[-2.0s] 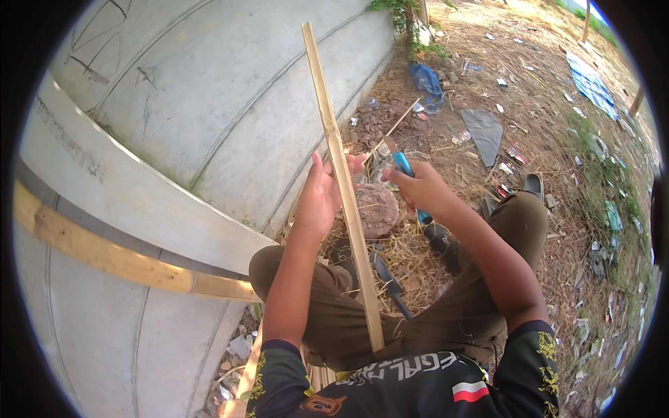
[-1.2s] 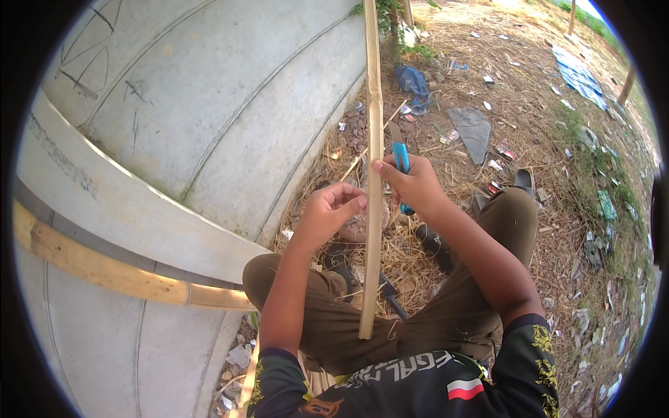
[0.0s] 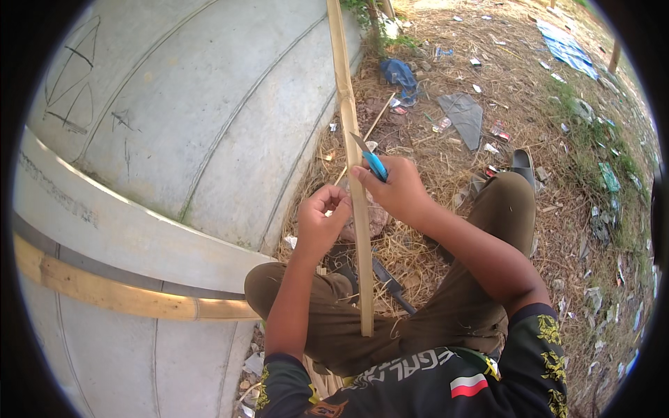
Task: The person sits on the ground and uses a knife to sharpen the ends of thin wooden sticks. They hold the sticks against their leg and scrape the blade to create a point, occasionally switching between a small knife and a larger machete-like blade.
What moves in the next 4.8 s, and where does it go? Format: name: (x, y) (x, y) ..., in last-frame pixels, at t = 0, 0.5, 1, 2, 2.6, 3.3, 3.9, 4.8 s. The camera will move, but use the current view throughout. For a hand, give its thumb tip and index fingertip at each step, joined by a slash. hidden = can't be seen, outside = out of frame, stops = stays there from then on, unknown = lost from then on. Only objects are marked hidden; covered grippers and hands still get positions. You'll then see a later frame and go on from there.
long flat bamboo strip: (352, 149) (352, 148) (349, 148) (348, 148) (350, 147) (349, 148) (408, 122) (419, 97)
blue utility knife: (377, 167) (376, 168) (375, 169) (374, 169) (374, 169) (375, 169) (493, 91) (458, 97)
left hand: (348, 200)/(347, 205) (347, 193)/(346, 192) (342, 192)/(346, 196) (341, 196)/(345, 200) (345, 197)/(345, 197) (343, 200)/(345, 204) (217, 197)/(221, 197) (402, 234)/(406, 246)
right hand: (357, 171)/(364, 180) (357, 172)/(365, 181) (354, 173)/(363, 183) (355, 173)/(365, 184) (354, 174)/(365, 183) (356, 173)/(365, 183) (466, 80)/(469, 95) (427, 91)/(426, 104)

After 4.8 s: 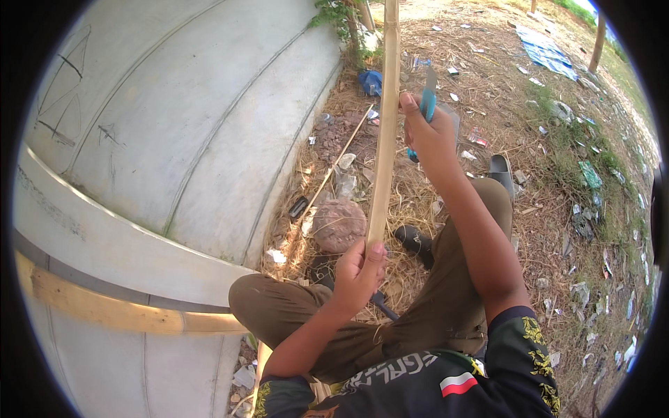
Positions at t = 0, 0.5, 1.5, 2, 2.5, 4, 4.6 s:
long flat bamboo strip: (389, 110) (275, 124) (317, 110) (344, 123) (293, 147) (341, 149) (364, 173)
blue utility knife: (428, 108) (340, 210) (358, 174) (369, 169) (346, 205) (364, 153) (405, 103)
left hand: (377, 243)/(382, 254) (326, 239)/(344, 253) (349, 253)/(365, 271) (354, 298)/(365, 314) (341, 297)/(353, 313) (354, 323)/(364, 341) (334, 354)/(340, 369)
right hand: (396, 104)/(397, 116) (338, 200)/(346, 197) (363, 168)/(367, 163) (373, 170)/(378, 166) (350, 190)/(354, 189) (375, 150)/(381, 147) (416, 116)/(417, 116)

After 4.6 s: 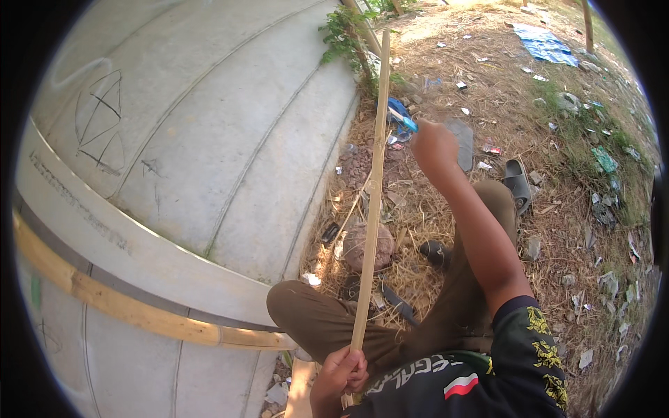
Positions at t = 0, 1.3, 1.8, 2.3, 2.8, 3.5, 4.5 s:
long flat bamboo strip: (376, 188) (354, 180) (355, 164) (416, 161) (405, 160) (404, 156) (340, 298)
blue utility knife: (409, 123) (390, 164) (391, 160) (440, 124) (421, 136) (418, 140) (360, 275)
left hand: (355, 350)/(361, 365) (355, 323)/(362, 332) (364, 307)/(371, 317) (364, 331)/(365, 335) (388, 284)/(388, 286) (380, 287)/(388, 306) outside/(321, 401)
right hand: (420, 134)/(422, 134) (363, 189)/(372, 196) (366, 166)/(360, 174) (413, 120)/(404, 122) (391, 138)/(387, 141) (399, 128)/(392, 152) (346, 279)/(353, 295)

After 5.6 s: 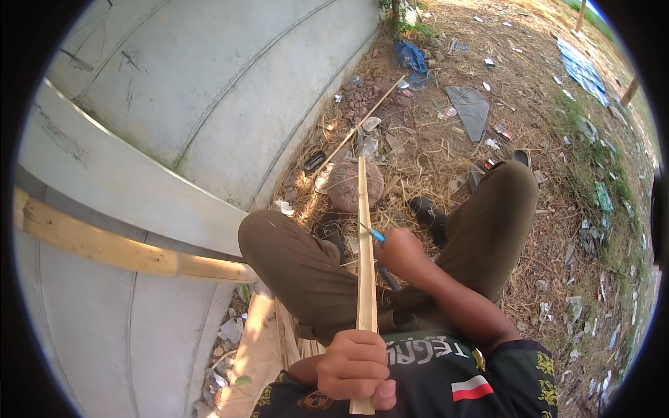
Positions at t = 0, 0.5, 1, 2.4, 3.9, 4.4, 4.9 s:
long flat bamboo strip: (366, 256) (330, 272) (340, 267) (342, 275) (351, 269) (348, 275) (357, 278)
blue utility knife: (377, 236) (356, 284) (358, 281) (366, 299) (367, 209) (373, 284) (374, 230)
left hand: (389, 380)/(371, 382) (308, 369)/(320, 371) (343, 377)/(335, 375) (353, 380)/(332, 380) (366, 384)/(347, 382) (367, 381)/(349, 379) (377, 388)/(352, 388)
right hand: (379, 246)/(386, 251) (355, 285)/(360, 281) (352, 282)/(358, 280) (365, 302)/(372, 301) (373, 222)/(374, 219) (382, 290)/(388, 291) (383, 240)/(386, 240)

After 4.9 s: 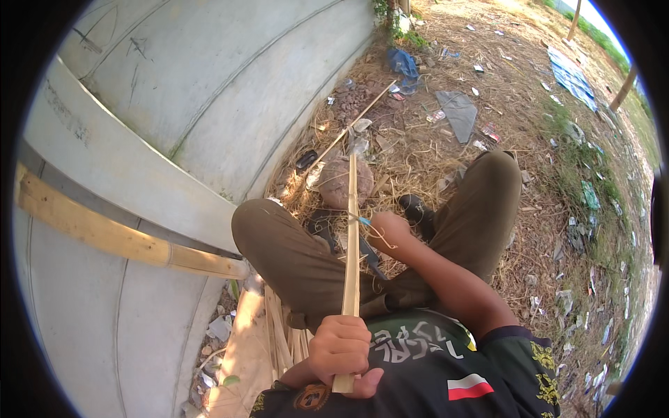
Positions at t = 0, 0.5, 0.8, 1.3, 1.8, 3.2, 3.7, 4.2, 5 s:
long flat bamboo strip: (352, 253) (327, 257) (321, 256) (335, 250) (347, 247) (348, 243) (349, 255) (337, 235) (349, 233)
blue utility knife: (365, 222) (355, 256) (343, 253) (353, 197) (369, 274) (365, 224) (376, 239) (382, 200) (368, 273)
left hand: (375, 367)/(350, 368) (307, 359)/(322, 362) (295, 355)/(318, 361) (341, 351)/(332, 356) (375, 355)/(348, 358) (360, 382)/(350, 367) (345, 379)/(337, 366) (355, 380)/(326, 373) (385, 348)/(359, 347)
right hand: (374, 231)/(377, 231) (354, 264)/(359, 263) (350, 257)/(353, 259) (365, 207)/(366, 206) (368, 278)/(377, 280) (377, 236)/(377, 237) (389, 249)/(391, 244) (371, 210)/(378, 218) (361, 271)/(366, 267)

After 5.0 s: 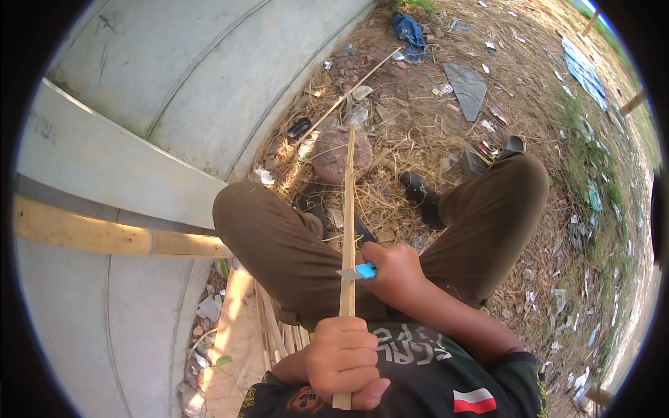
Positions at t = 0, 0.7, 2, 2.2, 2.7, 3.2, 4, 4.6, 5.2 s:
long flat bamboo strip: (348, 238) (345, 248) (349, 255) (347, 253) (346, 254) (353, 252) (352, 255) (335, 262) (330, 260)
blue utility knife: (366, 271) (366, 256) (366, 275) (358, 248) (371, 280) (373, 212) (370, 233) (360, 207) (351, 195)
left hand: (386, 376)/(357, 370) (371, 386)/(347, 381) (369, 384)/(352, 379) (372, 385)/(351, 381) (374, 387)/(354, 383) (384, 383)/(363, 380) (384, 381)/(359, 380) (354, 390)/(334, 385) (324, 397)/(325, 386)
right hand: (358, 267)/(364, 263) (367, 261)/(376, 260) (364, 278)/(370, 274) (372, 250)/(376, 250) (373, 279)/(379, 275) (383, 225)/(388, 225) (386, 242)/(390, 242) (363, 221)/(370, 221) (360, 210)/(361, 213)

